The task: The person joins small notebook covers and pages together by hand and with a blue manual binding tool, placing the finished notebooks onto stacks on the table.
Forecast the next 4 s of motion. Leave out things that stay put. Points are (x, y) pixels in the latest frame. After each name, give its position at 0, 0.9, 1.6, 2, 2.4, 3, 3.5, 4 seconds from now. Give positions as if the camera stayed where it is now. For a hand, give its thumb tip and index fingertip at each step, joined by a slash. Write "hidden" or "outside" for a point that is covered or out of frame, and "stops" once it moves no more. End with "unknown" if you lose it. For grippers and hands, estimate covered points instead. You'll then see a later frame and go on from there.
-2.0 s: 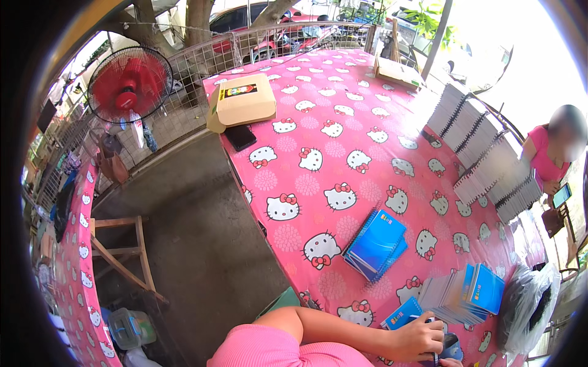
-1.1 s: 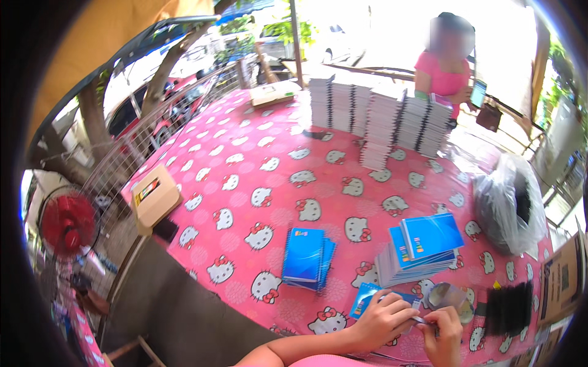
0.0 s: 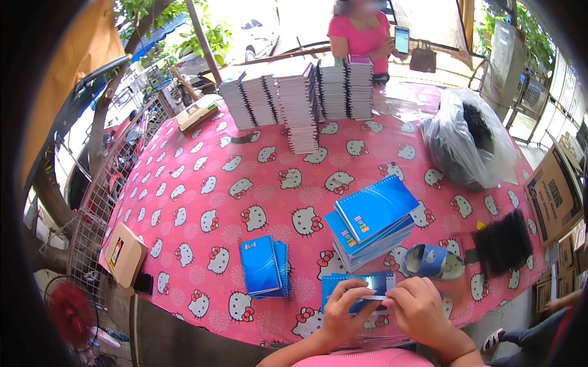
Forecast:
blue pocket notebook: (370, 297) (365, 295) (359, 299) (352, 300) (349, 301) (345, 300) (353, 305) (352, 303)
left hand: (375, 302)/(371, 290) (374, 302)/(358, 281) (347, 305)/(347, 289) (347, 306)/(346, 291) (344, 305)/(340, 293) (345, 306)/(341, 294) (345, 309)/(346, 301) (347, 310)/(336, 298)
right hand: (386, 304)/(390, 293) (377, 316)/(387, 295) (362, 319)/(374, 298) (358, 322)/(368, 294) (353, 305)/(359, 296) (352, 306)/(357, 293) (359, 304)/(365, 297) (359, 312)/(363, 303)

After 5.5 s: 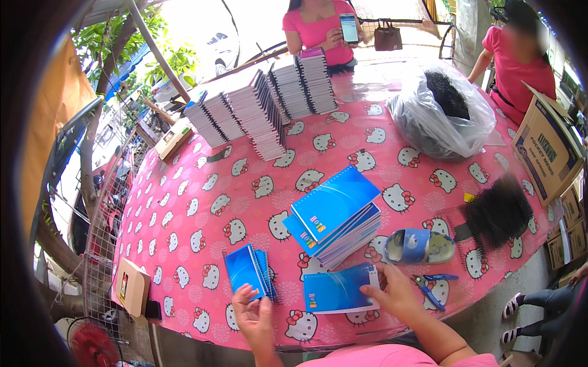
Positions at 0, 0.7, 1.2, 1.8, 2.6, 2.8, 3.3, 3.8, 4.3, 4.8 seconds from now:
blue pocket notebook: (340, 288) (344, 294) (343, 296) (332, 298) (334, 294) (333, 297) (335, 294) stops
black spiral coil: hidden hidden hidden hidden (454, 216) (433, 234) (379, 269) (386, 287) (377, 291) (371, 292)
left hand: (265, 299)/(246, 287) (325, 305)/(292, 279) (341, 301)/(333, 279) (336, 303)/(331, 291) (346, 302)/(344, 293) (349, 305)/(345, 295) (355, 296)/(347, 289) (357, 297)/(348, 290) (353, 297)/(350, 287) (351, 298)/(350, 288)
right hand: (362, 289)/(372, 272) (364, 298)/(374, 287) (357, 304)/(361, 291) (351, 303)/(351, 292) (450, 226)/(455, 218) (431, 242)/(432, 232) (382, 277)/(381, 270) (381, 293)/(373, 286) (372, 295)/(374, 284) (365, 297)/(368, 288)

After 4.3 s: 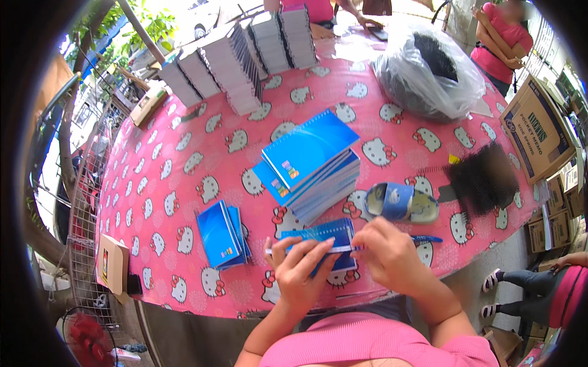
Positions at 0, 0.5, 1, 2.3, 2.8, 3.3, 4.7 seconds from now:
blue pocket notebook: (314, 250) (314, 250) (309, 254) (339, 245) (333, 247) (325, 245) (221, 233)
blue pocket notebook: (322, 237) (322, 237) (322, 237) (322, 237) (322, 237) (322, 237) (335, 238)
blue slipper used as binding tool: (401, 203) (401, 203) (401, 203) (349, 212) (393, 198) stops
blue-handled cutting pliers: (423, 239) (423, 239) (423, 239) (423, 239) (423, 239) (366, 291) (423, 248)
black spiral coil: (358, 249) (350, 250) (342, 255) (359, 245) (346, 239) (348, 249) (203, 241)
left hand: (332, 256)/(328, 244) (330, 257)/(328, 245) (332, 261)/(330, 248) (309, 251)/(299, 233) (315, 264)/(307, 255) (333, 282)/(330, 276) (277, 245)/(249, 212)
right hand: (353, 254)/(355, 241) (345, 256)/(348, 246) (358, 252)/(362, 243) (358, 220)/(355, 198) (413, 212)/(419, 191) (370, 297)/(371, 271) (357, 244)/(368, 231)

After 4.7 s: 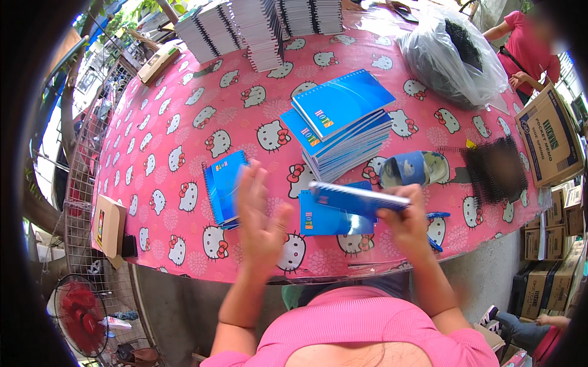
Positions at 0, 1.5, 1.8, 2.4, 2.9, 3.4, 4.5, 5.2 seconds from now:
blue pocket notebook: (358, 199) (346, 201) (344, 201) (344, 203) (344, 207) (351, 208) (364, 208) (350, 207)
blue slipper used as binding tool: (413, 170) (413, 170) (413, 170) (413, 170) (413, 170) (404, 166) (390, 170) (411, 165)
black spiral coil: hidden (406, 208) (395, 205) (386, 206) (384, 214) (408, 222) (390, 215) (377, 210)
left hand: (294, 203)/(267, 164) (358, 212)/(356, 197) (358, 213)/(356, 199) (354, 213)/(356, 199) (356, 218)/(354, 206) (362, 216)/(356, 201) (330, 209)/(321, 187) (348, 247)/(350, 236)
right hand: (375, 210)/(388, 197) (392, 210)/(390, 198) (386, 208)/(382, 194) (369, 212)/(376, 203) (379, 206)/(385, 195) (425, 172)/(429, 159) (388, 187)/(381, 166) (411, 236)/(427, 210)

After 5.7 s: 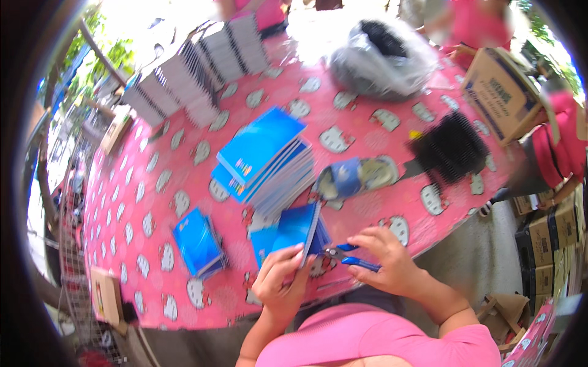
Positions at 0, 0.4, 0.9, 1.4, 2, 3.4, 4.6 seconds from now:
blue pocket notebook: (296, 234) (294, 236) (193, 248) (190, 243) stops
blue pocket notebook: (264, 243) (264, 243) (264, 243) (294, 227) (276, 246) (299, 241) (299, 239)
blue-handled cutting pliers: (349, 255) (327, 271) (364, 227) (386, 219) stops
black spiral coil: (311, 232) (308, 235) (175, 250) stops
black spiral coil: hidden hidden hidden hidden (364, 189) (335, 235) (331, 237)
left hand: (312, 258)/(302, 256) (307, 263)/(303, 260) (179, 269)/(179, 277) (224, 265)/(189, 257) (293, 245)/(289, 237) (306, 246)/(295, 237) (309, 246)/(299, 237)
right hand: (352, 268)/(355, 237) (341, 284)/(337, 258) (368, 233)/(378, 207) (325, 223)/(335, 204) (370, 187)/(378, 177) (322, 236)/(317, 229) (328, 241)/(324, 233)

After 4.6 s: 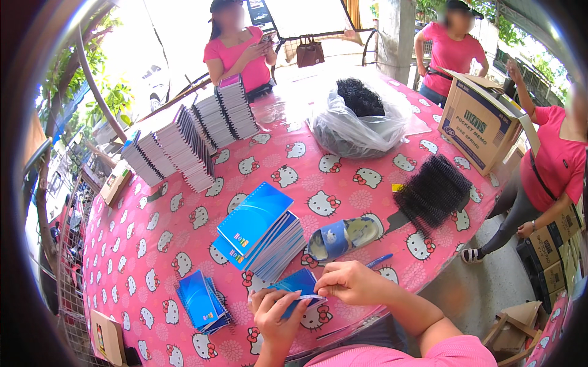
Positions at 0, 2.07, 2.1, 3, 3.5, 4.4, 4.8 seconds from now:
blue slipper used as binding tool: (345, 237) (345, 237) (345, 237) (345, 237) (340, 238) (306, 266) (306, 268)
black spiral coil: (323, 292) (310, 295) (311, 295) (308, 295) (340, 292) (337, 294) (328, 291)
left hand: (305, 301)/(296, 294) (301, 303)/(294, 292) (301, 303)/(295, 292) (296, 302)/(291, 293) (303, 303)/(294, 293) (281, 301)/(268, 290) (281, 300)/(275, 288)
right hand: (321, 295)/(317, 289) (308, 299)/(310, 291) (308, 299)/(310, 292) (302, 300)/(308, 292) (357, 250)/(360, 230) (321, 269)/(312, 254) (329, 263)/(318, 249)

